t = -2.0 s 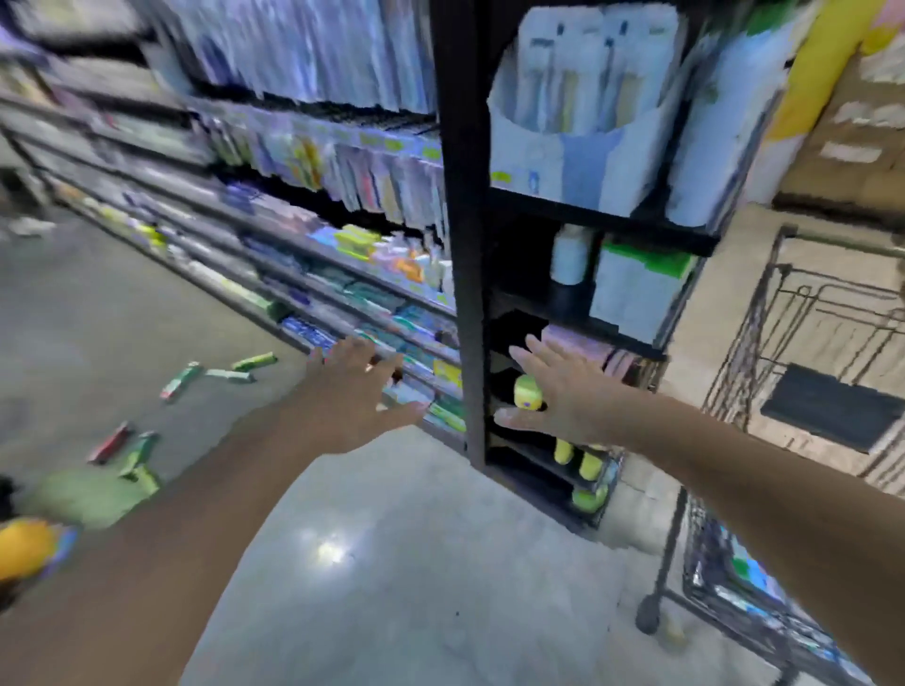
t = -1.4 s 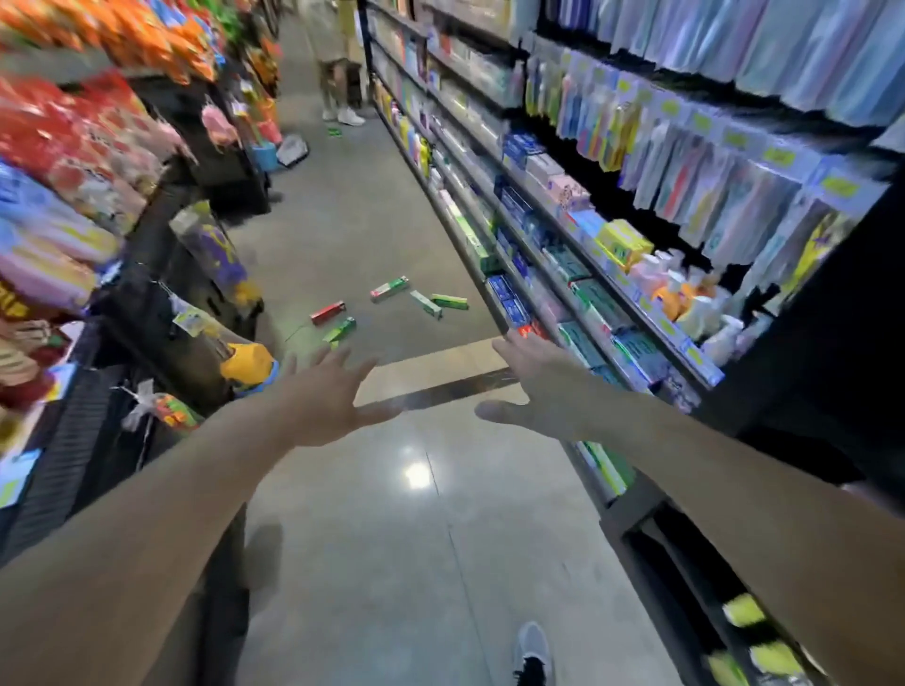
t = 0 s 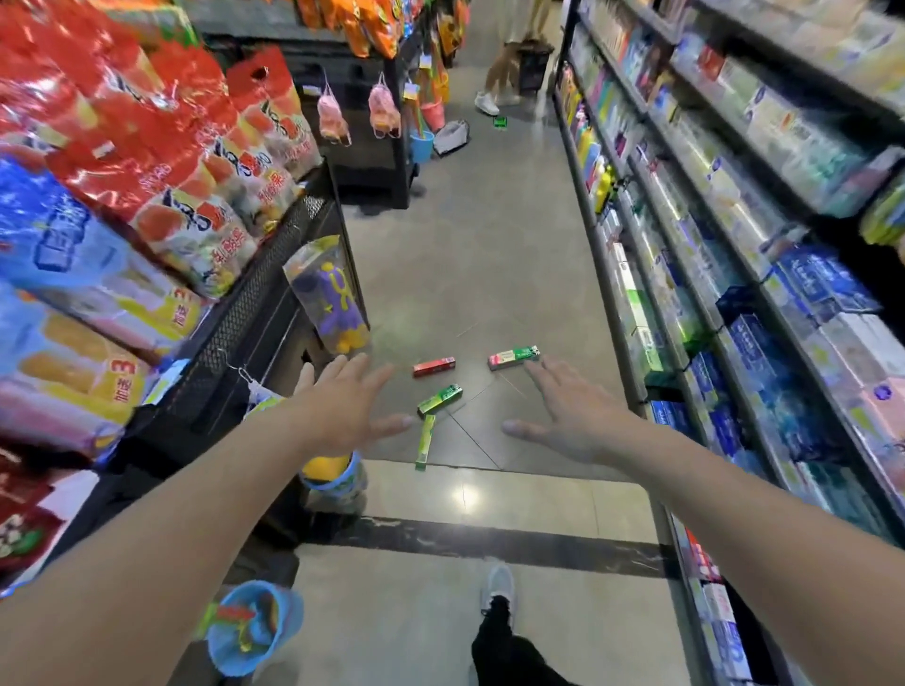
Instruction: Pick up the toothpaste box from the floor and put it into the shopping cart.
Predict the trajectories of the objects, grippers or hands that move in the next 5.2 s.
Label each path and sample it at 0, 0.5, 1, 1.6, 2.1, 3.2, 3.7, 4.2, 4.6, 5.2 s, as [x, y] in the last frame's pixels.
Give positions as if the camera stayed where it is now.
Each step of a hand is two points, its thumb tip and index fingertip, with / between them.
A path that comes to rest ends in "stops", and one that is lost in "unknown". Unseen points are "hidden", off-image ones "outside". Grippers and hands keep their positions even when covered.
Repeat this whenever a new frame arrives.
lime green Darlie toothpaste box: [424, 441] [424, 441] [424, 441] [424, 441] [424, 440] [467, 384] [512, 264] [682, 265] outside hidden
green Darlie toothpaste box: [440, 400] [440, 400] [440, 400] [440, 400] [440, 400] [435, 380] [474, 242] [637, 220] outside hidden
left hand: [411, 418]/[392, 362] [418, 285]/[397, 261] [407, 275]/[395, 259] [418, 368]/[410, 351] [416, 401]/[411, 385] [443, 383]/[431, 382] [481, 248]/[469, 242] [636, 233]/[636, 214] outside unknown
right hand: [502, 421]/[528, 353] [467, 282]/[479, 254] [432, 270]/[451, 256] [422, 373]/[440, 367] [412, 433]/[434, 423] [462, 380]/[473, 375] [506, 259]/[523, 251] [678, 250]/[717, 251] outside unknown

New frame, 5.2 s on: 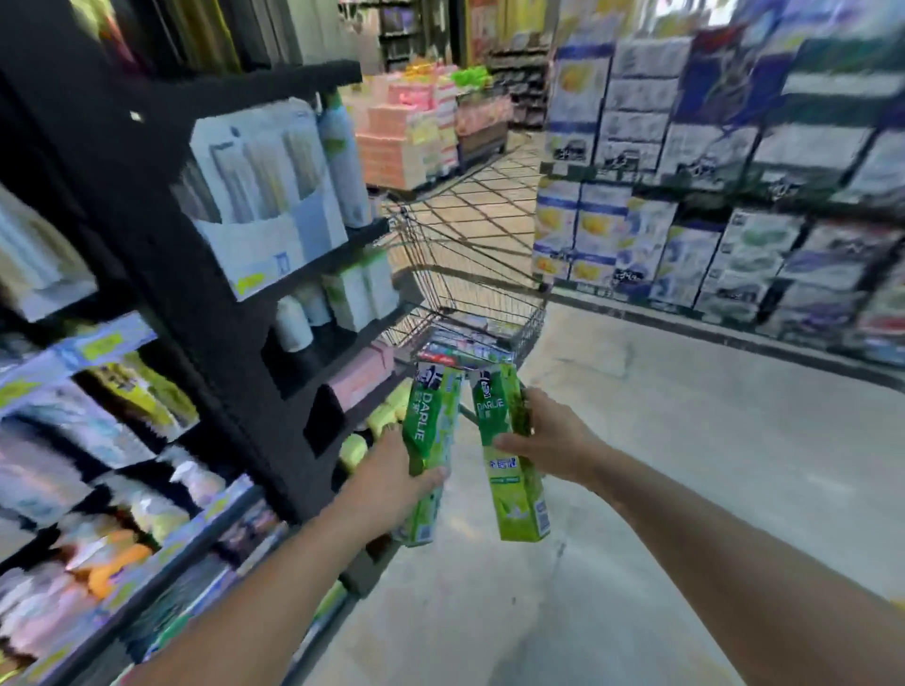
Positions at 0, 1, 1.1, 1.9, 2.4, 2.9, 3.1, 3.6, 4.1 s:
lime green Darlie toothpaste box: [511, 451] [587, 265] [582, 257] [492, 251] [478, 308] [441, 330] [442, 340] [444, 329] [444, 329]
green Darlie toothpaste box: [427, 453] [543, 265] [542, 257] [468, 263] [466, 319] [433, 343] stops
left hand: [449, 464]/[415, 439] [556, 262]/[536, 260] [555, 254]/[536, 253] [477, 259]/[463, 262] [473, 313]/[463, 321] [438, 336]/[426, 348] [441, 346]/[430, 354] [439, 311]/[424, 327] [442, 223]/[412, 229]
right hand: [490, 440]/[506, 408] [577, 257]/[589, 247] [570, 251]/[582, 241] [484, 251]/[489, 246] [469, 313]/[471, 308] [433, 334]/[435, 329] [442, 344]/[442, 342] [442, 302]/[446, 308] [456, 223]/[441, 217]

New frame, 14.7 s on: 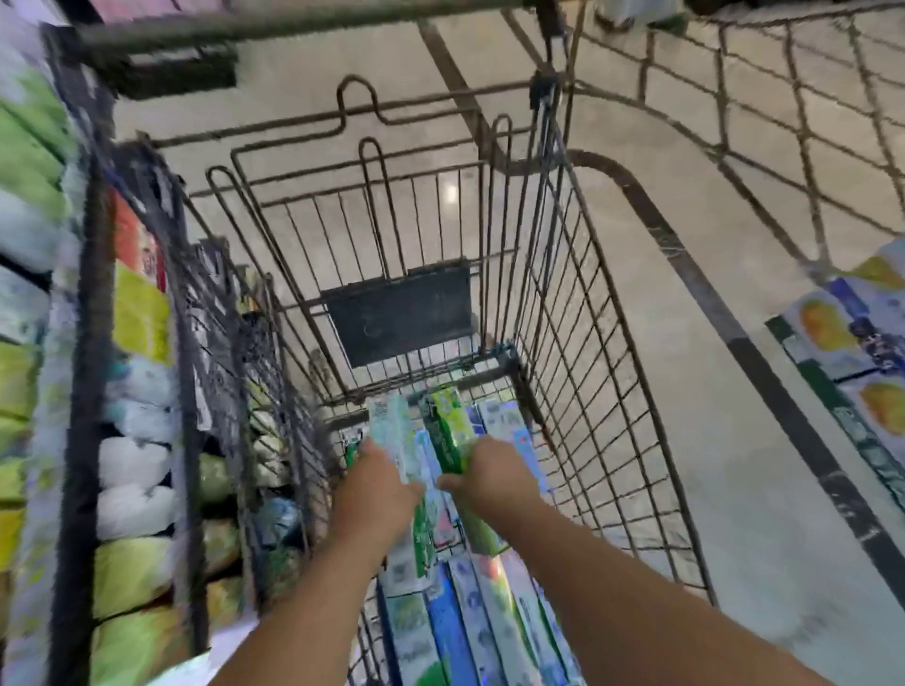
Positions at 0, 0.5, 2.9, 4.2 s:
yellow-green Darlie toothpaste box: [467, 471] [441, 467] hidden hidden
left hand: [421, 476]/[364, 444] [432, 468]/[387, 451] unknown
right hand: [435, 478]/[473, 477] [436, 473]/[451, 466] unknown

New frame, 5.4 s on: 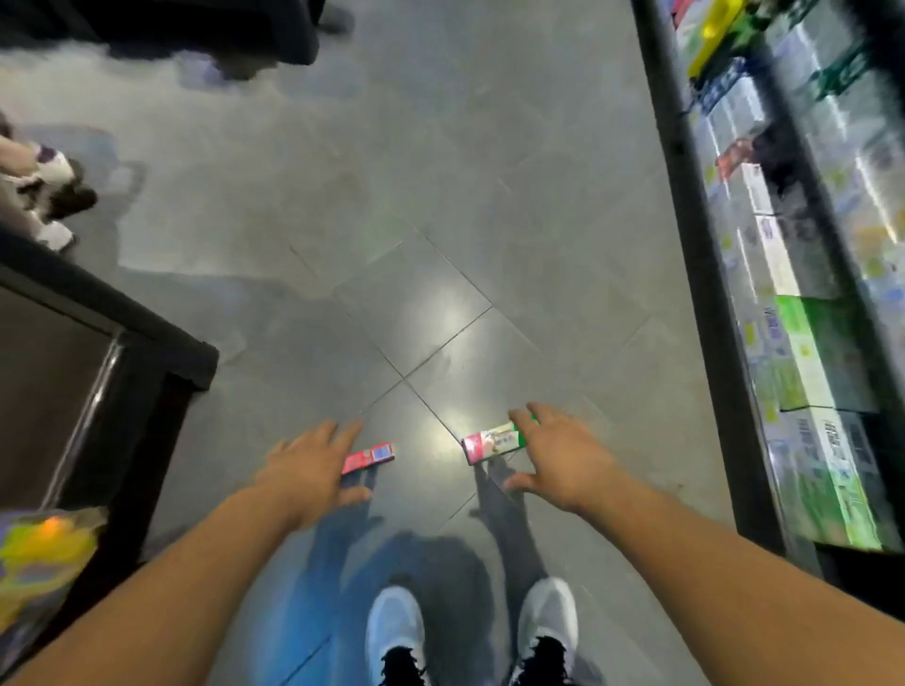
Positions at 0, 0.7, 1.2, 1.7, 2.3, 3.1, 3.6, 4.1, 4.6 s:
red toothpaste box: [359, 461] [363, 450] [475, 271] hidden hidden hidden hidden hidden hidden
pink and green Darlie toothpaste box: [506, 440] [514, 432] [701, 346] hidden hidden hidden hidden hidden hidden
left hand: [374, 487]/[358, 415] [365, 451]/[362, 442] [521, 262]/[482, 225] unknown
right hand: [501, 483]/[512, 420] [511, 437]/[501, 419] [668, 331]/[701, 295] unknown

